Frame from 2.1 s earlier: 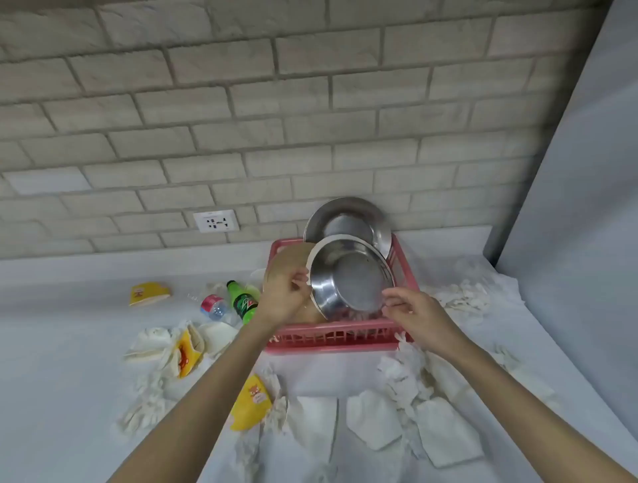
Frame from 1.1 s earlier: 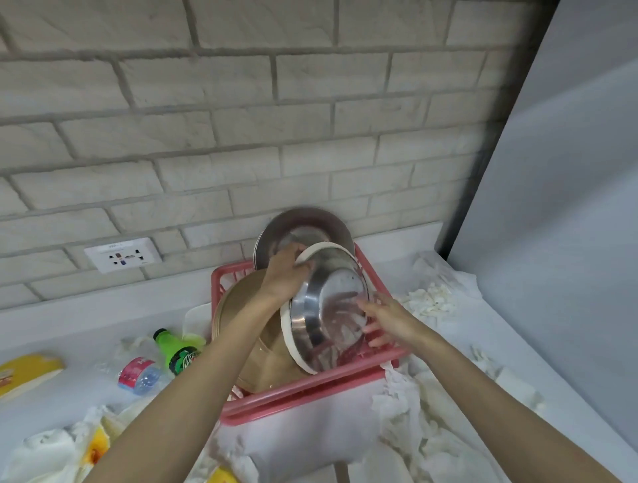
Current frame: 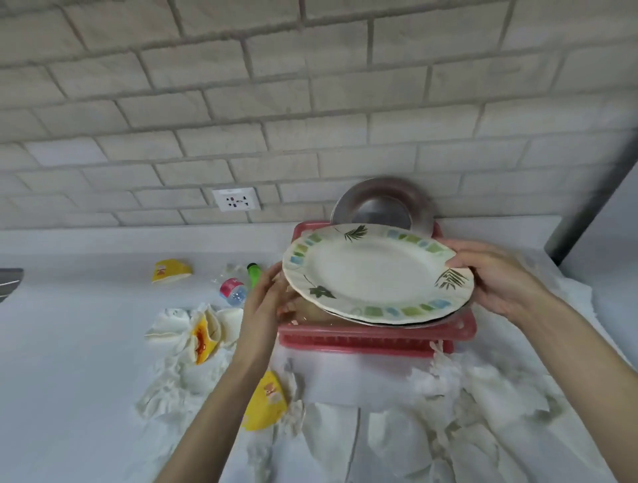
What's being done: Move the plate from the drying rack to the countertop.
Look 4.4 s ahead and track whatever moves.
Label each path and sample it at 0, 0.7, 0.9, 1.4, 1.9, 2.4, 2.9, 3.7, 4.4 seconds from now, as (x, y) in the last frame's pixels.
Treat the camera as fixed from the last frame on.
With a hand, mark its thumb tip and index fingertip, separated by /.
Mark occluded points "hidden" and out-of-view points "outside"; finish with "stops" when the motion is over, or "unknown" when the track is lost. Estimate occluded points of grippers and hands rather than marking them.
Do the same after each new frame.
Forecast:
white leaf-patterned plate nested with a steel plate: (378, 274) (150, 337) (111, 358) (93, 389) (86, 385) stops
stack of tan plates: (314, 313) (314, 313) (314, 313) (314, 313) (314, 313) (314, 313) (314, 313) (334, 281) (341, 256)
left hand: (285, 281)/(302, 270) (38, 361)/(52, 346) outside/(13, 369) outside outside (145, 351)/(153, 346) (273, 297)/(282, 286) (307, 235)/(314, 237) (282, 236)/(293, 237)
right hand: (447, 269)/(426, 248) (175, 332)/(168, 299) (124, 354)/(106, 327) (89, 387)/(93, 357) (115, 361)/(125, 339) (209, 341)/(203, 338) (354, 301)/(348, 301) (384, 288)/(383, 292) (385, 225)/(383, 228)

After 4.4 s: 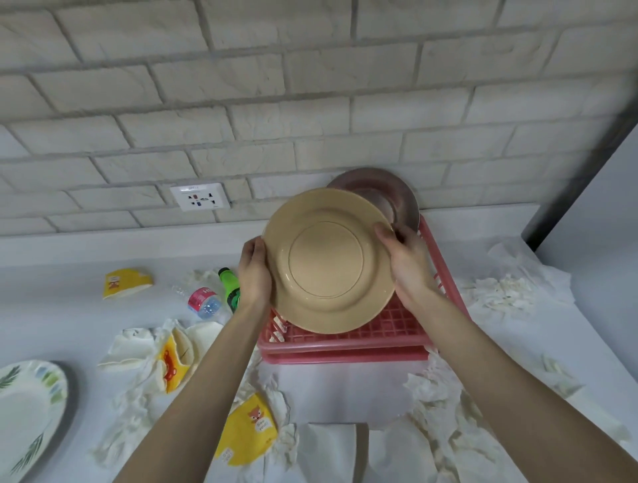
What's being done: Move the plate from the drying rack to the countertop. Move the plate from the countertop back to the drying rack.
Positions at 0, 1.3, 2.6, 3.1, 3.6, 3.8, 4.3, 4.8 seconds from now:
stack of tan plates: (327, 260) (81, 369) (15, 416) stops
steel plate: (379, 197) (379, 197) (379, 197) (379, 197) (379, 197) (379, 197) (364, 222) (360, 205)
left hand: (259, 241)/(271, 241) outside outside (165, 335)/(177, 331) (295, 283)/(305, 274) (305, 250)/(306, 240) (314, 237)/(319, 236) (298, 218)/(306, 217)
right hand: (377, 226)/(374, 228) (89, 340)/(118, 311) (30, 384)/(43, 357) (219, 315)/(207, 322) (395, 268)/(386, 270) (423, 226)/(418, 226) (413, 212)/(416, 216) (412, 192)/(420, 199)

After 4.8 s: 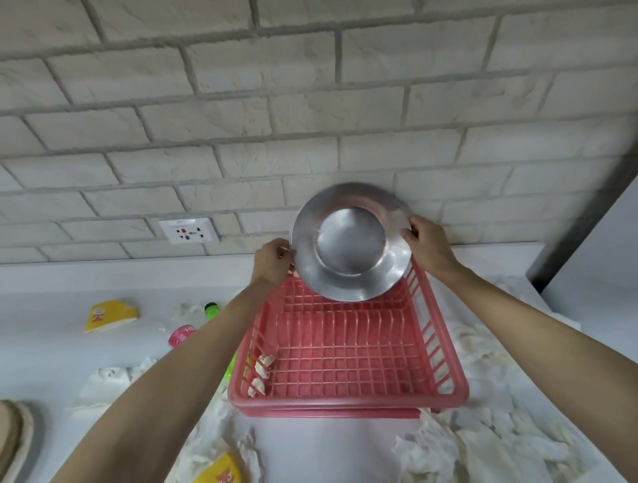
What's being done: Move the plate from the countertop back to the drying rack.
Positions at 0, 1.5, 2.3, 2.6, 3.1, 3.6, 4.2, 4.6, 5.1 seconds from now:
steel plate: (351, 242) outside outside outside outside outside (145, 339) (245, 301) (240, 323)
red plastic drying rack: (347, 344) (347, 344) (347, 344) (347, 344) (347, 344) (347, 344) (347, 344) (347, 344) (353, 330)
left hand: (285, 256)/(293, 255) outside outside outside outside outside (112, 371)/(117, 349) (229, 383)/(238, 369) (256, 382)/(264, 372)
right hand: (404, 231)/(412, 240) outside/(12, 421) outside/(6, 420) outside/(2, 403) outside/(8, 415) outside (179, 308)/(184, 299) (290, 267)/(288, 258) (253, 285)/(257, 282)

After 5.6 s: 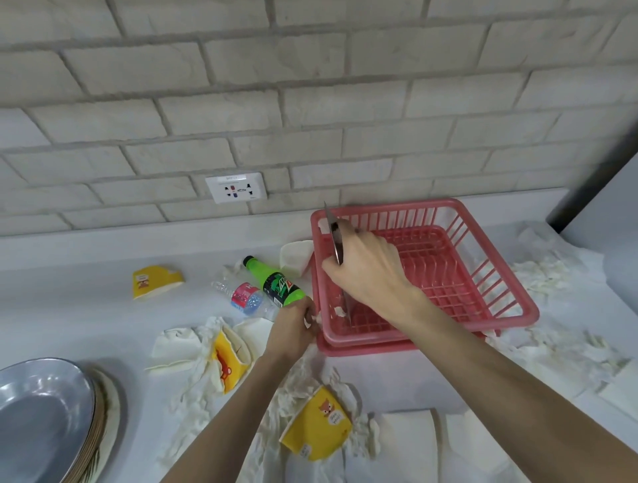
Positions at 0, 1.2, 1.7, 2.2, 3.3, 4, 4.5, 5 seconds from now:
steel plate: (338, 254) (321, 248) (324, 255) (315, 264) stops
steel plate: (38, 426) (38, 426) (38, 426) (38, 426) (38, 426) (38, 426) (38, 426) (40, 441)
red plastic drying rack: (419, 274) (400, 275) (409, 276) (416, 276) (401, 277) (411, 246) stops
left hand: (314, 328)/(312, 321) (299, 331)/(299, 307) (316, 301)/(324, 284) (321, 294)/(327, 286) (318, 282)/(321, 285) (145, 421)/(168, 412) outside outside
right hand: (333, 252)/(339, 228) (317, 274)/(324, 232) (315, 292)/(338, 250) (506, 275)/(519, 261) (492, 284)/(485, 274) (203, 394)/(209, 402) (52, 402)/(90, 404) (76, 413)/(100, 410)

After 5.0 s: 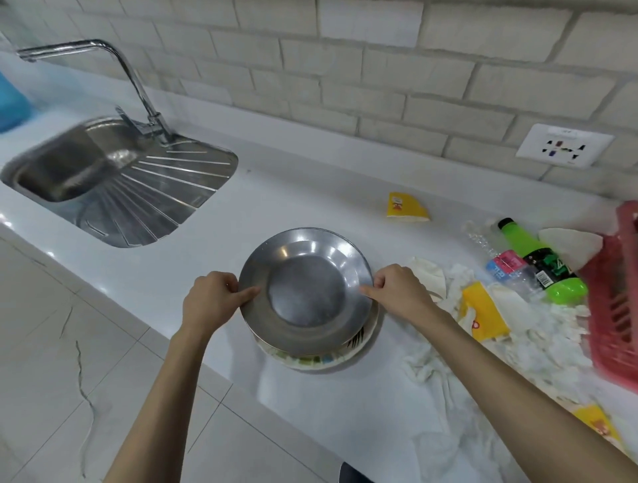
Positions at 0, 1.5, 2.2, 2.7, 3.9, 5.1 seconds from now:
steel plate: (306, 291) outside outside outside outside outside
left hand: (257, 286)/(232, 304) (608, 378)/(615, 376) outside outside outside outside
right hand: (359, 288)/(383, 297) outside outside outside outside outside

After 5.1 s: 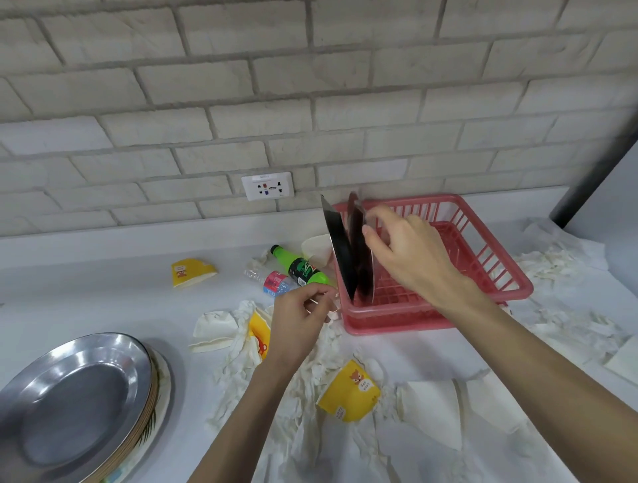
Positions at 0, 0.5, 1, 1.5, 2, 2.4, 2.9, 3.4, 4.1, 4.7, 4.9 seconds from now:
steel plate: (72, 410) (72, 410) (72, 410) (68, 416) (120, 386) (236, 351) (396, 349) (502, 240) (399, 239) (387, 248) (386, 248)
left hand: (327, 297)/(339, 298) (175, 339)/(184, 335) (2, 432)/outside outside (34, 429)/(20, 409) (190, 391)/(182, 381) (340, 379)/(339, 383) (393, 321)/(405, 308) (381, 334)/(393, 313) (384, 338)/(392, 306) (385, 335)/(392, 304)
right hand: (365, 224)/(367, 219) (208, 319)/(228, 330) (125, 377)/(144, 373) (139, 379)/(156, 381) (176, 338)/(190, 319) (262, 301)/(241, 292) (419, 277)/(415, 296) (549, 178)/(535, 189) (406, 189)/(400, 187) (390, 205)/(390, 206) (387, 206)/(390, 209)

